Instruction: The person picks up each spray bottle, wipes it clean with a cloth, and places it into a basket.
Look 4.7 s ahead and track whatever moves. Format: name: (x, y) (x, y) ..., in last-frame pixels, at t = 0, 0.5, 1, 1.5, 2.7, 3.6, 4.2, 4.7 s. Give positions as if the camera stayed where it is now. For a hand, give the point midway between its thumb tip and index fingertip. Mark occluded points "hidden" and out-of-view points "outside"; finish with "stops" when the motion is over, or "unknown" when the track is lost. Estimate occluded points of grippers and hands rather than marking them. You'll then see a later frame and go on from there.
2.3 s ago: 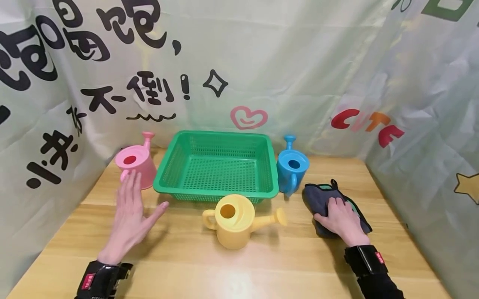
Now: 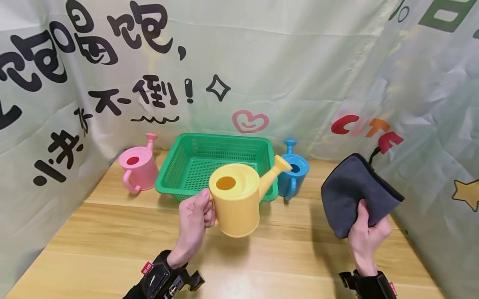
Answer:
yellow watering can: (236, 200) (239, 184) (257, 178) (257, 172) (245, 173) (241, 170) (240, 172) (235, 169)
dark gray and green cloth: (357, 194) (344, 181) (296, 181) (289, 180) (272, 175) (270, 173) (265, 172) (264, 171)
left hand: (208, 205) (213, 193) (225, 188) (232, 187) (238, 193) (240, 189) (236, 192) (233, 188)
right hand: (369, 199) (355, 190) (292, 187) (281, 188) (271, 183) (260, 191) (267, 183) (260, 186)

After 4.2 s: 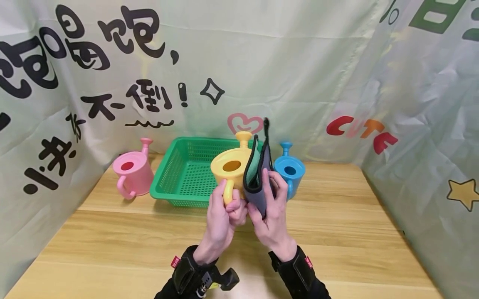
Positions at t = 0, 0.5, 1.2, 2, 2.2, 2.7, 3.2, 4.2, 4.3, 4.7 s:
dark gray and green cloth: (258, 175) (258, 175) (258, 173) (260, 174) (260, 173) (258, 173) (259, 173) (264, 179) (268, 181) (276, 179)
right hand: (261, 187) (254, 189) (258, 185) (257, 187) (257, 186) (260, 184) (263, 182) (267, 179) (270, 178) (272, 185)

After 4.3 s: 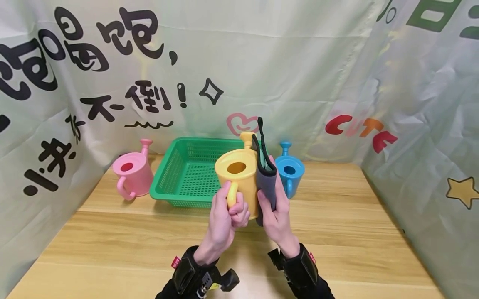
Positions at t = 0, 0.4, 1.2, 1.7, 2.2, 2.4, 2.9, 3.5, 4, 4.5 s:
dark gray and green cloth: (266, 180) (275, 179) (277, 182) (267, 180) (279, 179) (273, 181) (269, 181) (273, 181) (278, 180) (286, 179)
left hand: (233, 198) (234, 202) (230, 207) (233, 203) (238, 205) (234, 204) (229, 204) (226, 205) (224, 205) (221, 203)
right hand: (269, 177) (271, 184) (276, 184) (270, 183) (276, 184) (271, 184) (269, 183) (266, 186) (276, 181) (284, 183)

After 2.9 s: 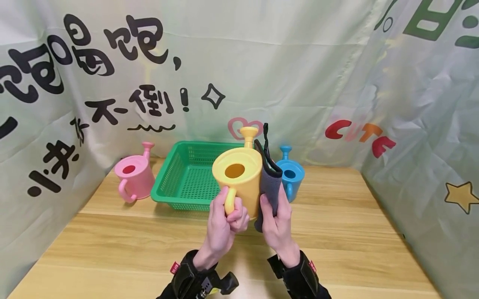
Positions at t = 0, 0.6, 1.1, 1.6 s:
dark gray and green cloth: (270, 183) (273, 183) (279, 182) (287, 181)
right hand: (269, 185) (267, 188) (276, 183) (285, 186)

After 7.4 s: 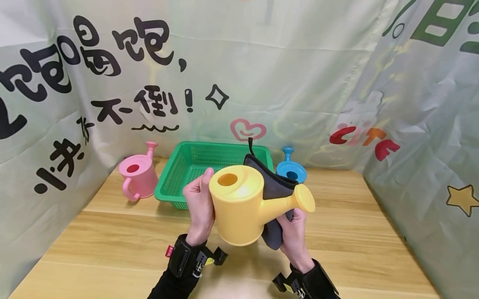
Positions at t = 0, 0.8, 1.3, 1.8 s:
yellow watering can: (238, 205) (241, 207) (242, 209) (245, 219)
left hand: (217, 183) (219, 185) (221, 185) (226, 189)

